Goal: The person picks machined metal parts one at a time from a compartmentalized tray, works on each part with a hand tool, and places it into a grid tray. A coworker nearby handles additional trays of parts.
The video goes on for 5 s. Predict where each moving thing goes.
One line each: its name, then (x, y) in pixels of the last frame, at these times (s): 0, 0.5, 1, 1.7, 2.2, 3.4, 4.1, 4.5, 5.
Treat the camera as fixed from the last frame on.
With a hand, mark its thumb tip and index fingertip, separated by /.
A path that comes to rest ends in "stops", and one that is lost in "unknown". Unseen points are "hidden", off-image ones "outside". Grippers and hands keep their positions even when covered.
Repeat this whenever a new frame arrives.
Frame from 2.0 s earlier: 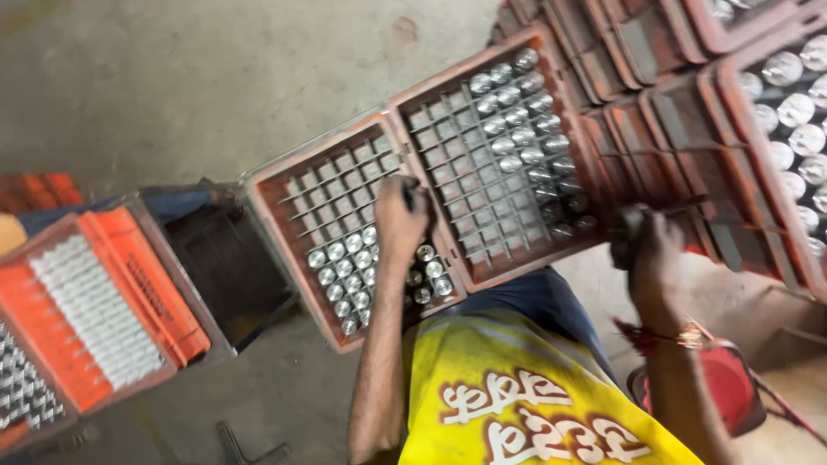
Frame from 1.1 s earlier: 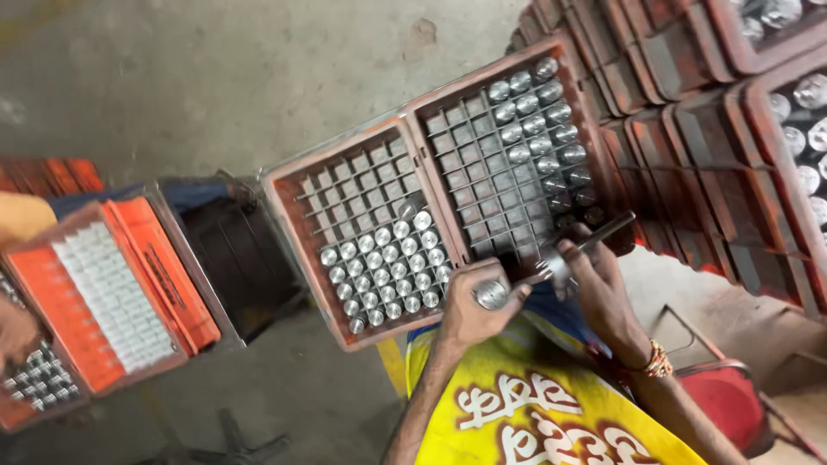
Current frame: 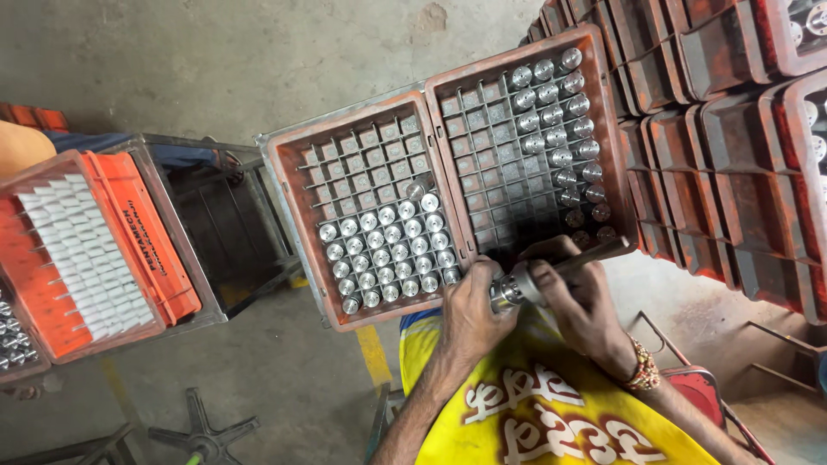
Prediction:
metal pin gauge tool with rod handle: (532, 280) (517, 268) (676, 235) (692, 253) (667, 267) (564, 264) (503, 276) (713, 199) (609, 271)
machined metal cylinder: (504, 293) (500, 289) (471, 272) (397, 187) (384, 188) (403, 189) stops
machined metal cylinder: (532, 145) (532, 145) (532, 145) (532, 145) (532, 145) (518, 280) (484, 289) (382, 200) (382, 195)
left hand: (514, 290)/(493, 269) (509, 293)/(494, 264) (475, 292)/(468, 266) (407, 199)/(396, 181) (391, 196)/(368, 179) (535, 287)/(523, 281) (517, 319)/(524, 303) (391, 206)/(373, 190) (506, 162)/(494, 123)
right hand: (541, 267)/(529, 264) (514, 257)/(511, 263) (686, 232)/(663, 229) (731, 239)/(688, 251) (696, 257)/(667, 256) (570, 249)/(558, 254) (503, 272)/(501, 274) (747, 185)/(720, 204) (630, 256)/(612, 259)

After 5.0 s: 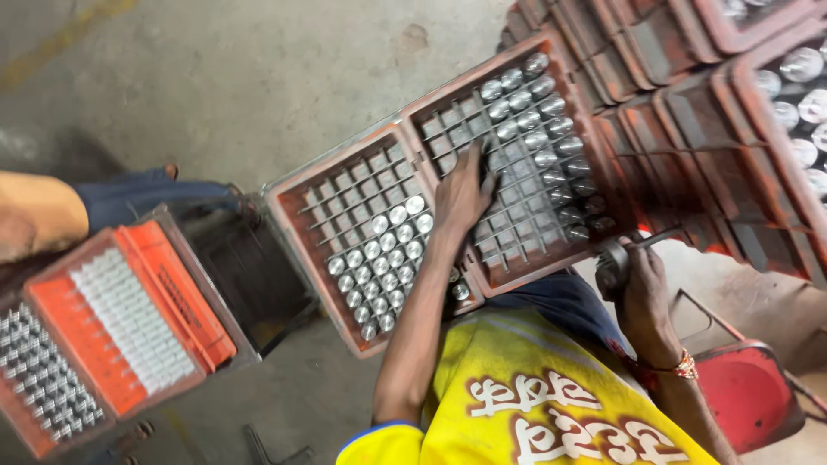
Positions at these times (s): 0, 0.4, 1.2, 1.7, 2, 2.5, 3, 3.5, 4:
metal pin gauge tool with rod handle: (615, 262) (652, 264) (515, 286) (509, 292) (505, 294) (510, 295) (570, 278) (610, 235) (641, 272)
machined metal cylinder: (507, 130) (500, 139) (489, 312) (499, 312) (497, 311) (499, 308) (490, 326) (366, 233) (362, 234)
left hand: (494, 170)/(475, 136) (490, 142)/(494, 126) (516, 304)/(503, 298) (532, 316)/(525, 299) (529, 319)/(529, 308) (520, 313)/(517, 307) (489, 349)/(491, 306) (380, 243)/(361, 226) (475, 173)/(456, 140)
right hand: (634, 244)/(616, 249) (677, 254)/(650, 257) (511, 275)/(510, 275) (504, 285)/(506, 284) (498, 293)/(505, 298) (505, 291)/(505, 295) (566, 268)/(554, 268) (625, 221)/(596, 233) (651, 262)/(633, 272)

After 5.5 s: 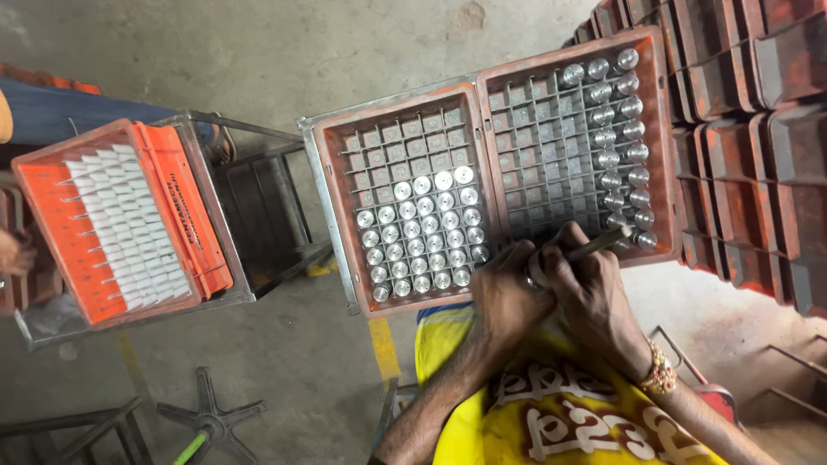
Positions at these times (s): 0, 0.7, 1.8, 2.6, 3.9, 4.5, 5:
metal pin gauge tool with rod handle: (549, 265) (755, 216) (671, 289) (579, 266) (745, 234) (695, 307) (660, 293)
machined metal cylinder: (532, 276) (376, 195) stops
machined metal cylinder: (574, 75) (574, 75) (554, 83) (556, 273) (357, 197) stops
machined metal cylinder: (619, 243) (619, 243) (619, 243) (619, 243) (619, 243) (609, 244) (585, 268)
left hand: (552, 259)/(534, 263) (383, 211)/(372, 189) (539, 88)/(554, 74) (568, 277)/(554, 269) (351, 218)/(356, 198) (588, 245)/(602, 239) (589, 273)/(560, 274)
right hand: (551, 247)/(547, 259) (772, 205)/(741, 225) (689, 276)/(664, 286) (582, 256)/(575, 256) (789, 233)/(742, 250) (720, 300)/(701, 312) (677, 281)/(658, 284)

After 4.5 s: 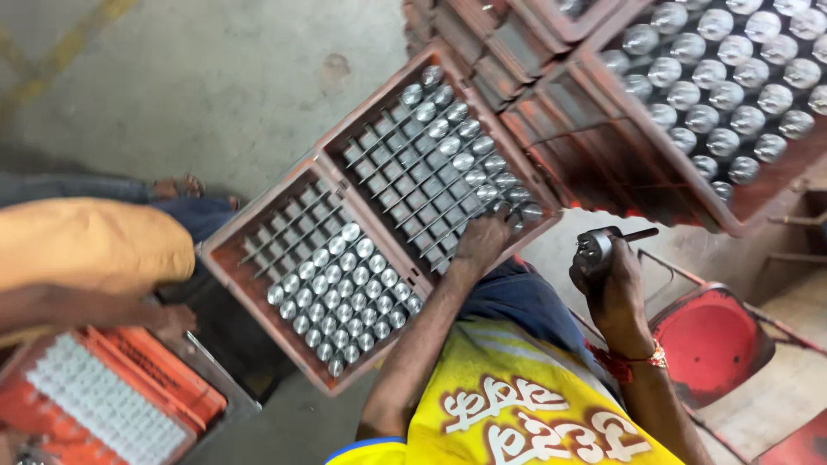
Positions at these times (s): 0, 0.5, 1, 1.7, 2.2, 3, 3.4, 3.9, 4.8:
metal pin gauge tool with rod handle: (596, 249) (558, 253) (477, 296) (556, 256) (604, 232) (563, 244) (479, 273) (521, 217) (574, 242)
machined metal cylinder: (509, 225) (457, 278) (464, 311) (341, 299) (339, 214) stops
machined metal cylinder: (499, 208) (499, 208) (499, 208) (499, 208) (499, 208) (423, 273) (452, 296) (392, 283) (324, 227)
left hand: (503, 228)/(512, 217) (484, 269)/(461, 281) (492, 307)/(485, 309) (359, 295)/(332, 291) (392, 211)/(383, 200) (465, 272)/(446, 263) (471, 286)/(457, 268) (411, 283)/(403, 266) (479, 209)/(475, 182)
right hand: (612, 234)/(602, 252) (565, 237)/(553, 246) (469, 300)/(469, 295) (662, 169)/(650, 179) (623, 214)/(613, 213) (566, 221)/(557, 235) (476, 259)/(474, 264) (538, 194)/(524, 201) (588, 228)/(572, 234)

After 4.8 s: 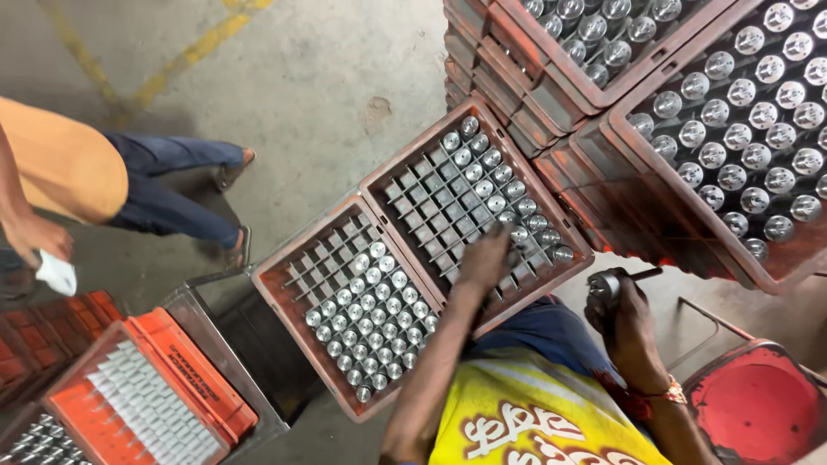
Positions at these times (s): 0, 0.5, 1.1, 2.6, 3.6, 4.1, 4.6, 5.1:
metal pin gauge tool with rod handle: (606, 288) (610, 272) (498, 309) (493, 316) (584, 296) (630, 286) (616, 289) (558, 281)
machined metal cylinder: (507, 220) (478, 276) (488, 328) (457, 353) (343, 338) (349, 267) stops
machined metal cylinder: (496, 203) (496, 203) (496, 203) (496, 203) (496, 203) (496, 203) (512, 216) (483, 309)
left hand: (511, 249)/(508, 224) (489, 288)/(476, 264) (514, 326)/(503, 314) (487, 342)/(483, 320) (364, 337)/(341, 332) (361, 260)/(359, 251) (514, 219)/(514, 208) (511, 298)/(490, 311)
right hand: (621, 275)/(604, 280) (625, 246)/(607, 263) (488, 311)/(492, 306) (480, 315)/(488, 322) (700, 254)/(686, 261) (636, 263)/(634, 272) (626, 274)/(610, 288) (562, 263)/(553, 275)

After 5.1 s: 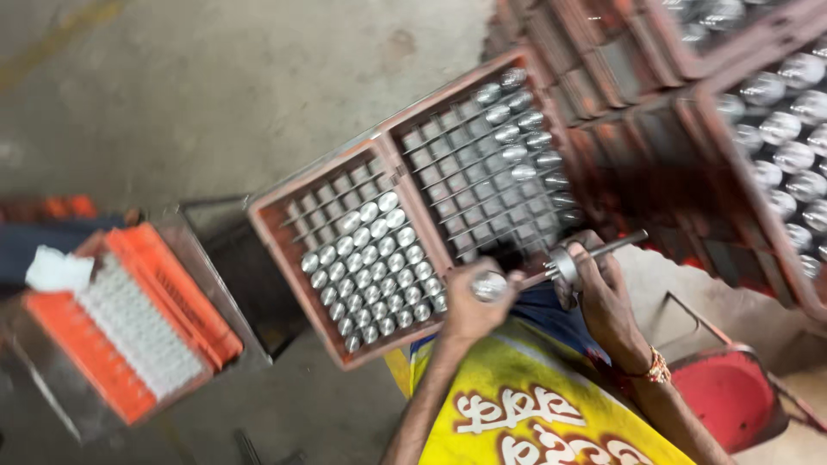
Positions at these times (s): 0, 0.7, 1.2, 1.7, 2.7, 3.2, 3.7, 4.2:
metal pin gauge tool with rod handle: (567, 267) (488, 293) (497, 300) (502, 294) (663, 266) (627, 296) (630, 276) (517, 290)
machined metal cylinder: (488, 285) (472, 307) (476, 318) (481, 317) (337, 229) stops
machined metal cylinder: (523, 172) (523, 172) (523, 172) (523, 172) (523, 172) (523, 172) (468, 219) (493, 309)
left hand: (517, 277)/(492, 287) (491, 302)/(479, 290) (494, 314)/(484, 292) (501, 309)/(495, 285) (347, 232)/(324, 222) (509, 201)/(500, 171) (470, 238)/(460, 215) (517, 304)/(501, 303)
right hand: (576, 251)/(562, 261) (488, 280)/(488, 287) (496, 279)/(490, 287) (511, 283)/(505, 289) (701, 243)/(671, 264) (640, 287)/(628, 293) (642, 262)/(619, 278) (516, 277)/(509, 278)

